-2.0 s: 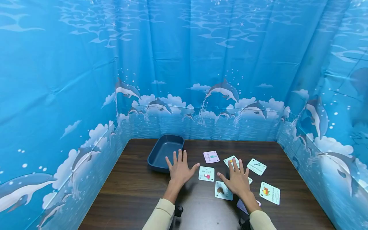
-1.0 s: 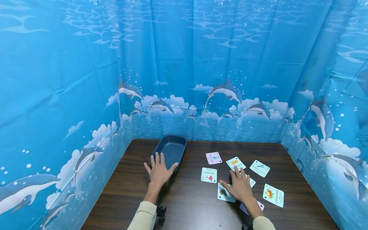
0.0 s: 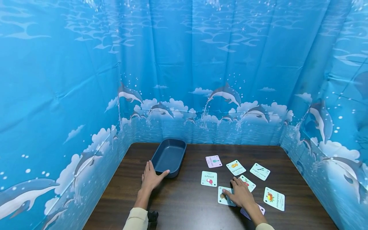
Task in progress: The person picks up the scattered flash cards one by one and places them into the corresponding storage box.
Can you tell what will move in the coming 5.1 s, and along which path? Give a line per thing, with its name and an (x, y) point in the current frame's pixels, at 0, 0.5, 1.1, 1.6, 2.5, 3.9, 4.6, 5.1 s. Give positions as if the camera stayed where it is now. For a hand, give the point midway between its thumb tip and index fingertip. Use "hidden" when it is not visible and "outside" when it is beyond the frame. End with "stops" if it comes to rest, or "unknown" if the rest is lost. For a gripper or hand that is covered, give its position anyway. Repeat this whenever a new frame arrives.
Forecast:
flash card with brown chestnut picture: (227, 196) (227, 196) (227, 196) (228, 195) (228, 194) (227, 191) (226, 189) (222, 185)
right hand: (222, 185) (224, 186) (224, 188) (226, 189) (227, 191) (228, 186) (227, 184) (225, 180)

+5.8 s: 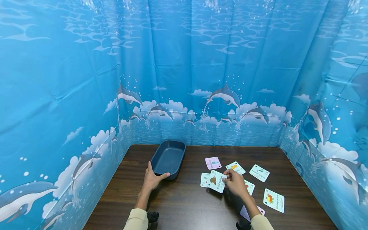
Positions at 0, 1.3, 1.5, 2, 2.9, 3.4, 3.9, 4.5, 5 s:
flash card with brown chestnut picture: (217, 181) (201, 173) (198, 172) (193, 167) (180, 163) (176, 163) (172, 164) (168, 164) (168, 165)
right hand: (219, 178) (204, 170) (200, 169) (195, 164) (182, 161) (178, 160) (173, 161) (170, 161) (169, 161)

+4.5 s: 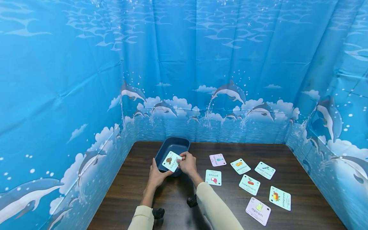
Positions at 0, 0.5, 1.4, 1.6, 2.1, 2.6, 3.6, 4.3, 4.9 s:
right hand: (174, 158) (174, 159) (174, 158) (173, 158) (175, 159) (180, 158) (194, 161) (205, 165) (209, 169)

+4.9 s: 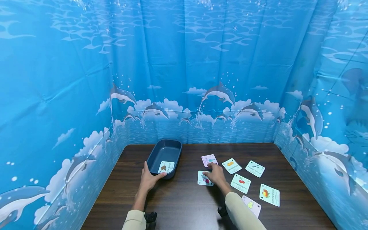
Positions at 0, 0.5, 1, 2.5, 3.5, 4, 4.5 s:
flash card with red plum picture: (205, 178) (205, 178) (205, 178) (206, 177) (205, 176) (200, 173) (193, 169)
right hand: (201, 169) (201, 172) (202, 174) (204, 175) (204, 170) (201, 167) (193, 164)

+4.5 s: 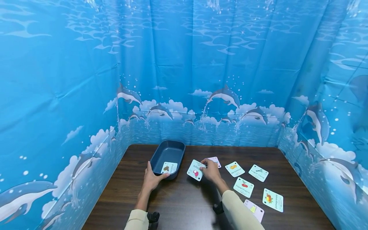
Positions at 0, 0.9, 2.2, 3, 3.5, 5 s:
flash card with red plum picture: (197, 170) (185, 164) (174, 165) (171, 165) stops
right hand: (196, 166) (185, 161) (173, 161) (171, 161) (170, 161) (168, 161)

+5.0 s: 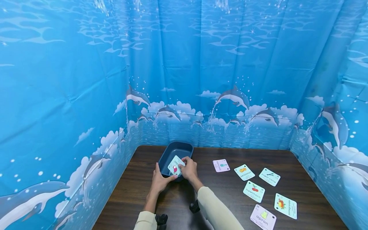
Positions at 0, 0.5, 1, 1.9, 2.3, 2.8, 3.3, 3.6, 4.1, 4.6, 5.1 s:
right hand: (176, 162) (175, 164) (179, 163) (202, 162) (213, 163) (224, 168) (234, 172) (241, 176) (248, 181) (251, 183) (251, 186)

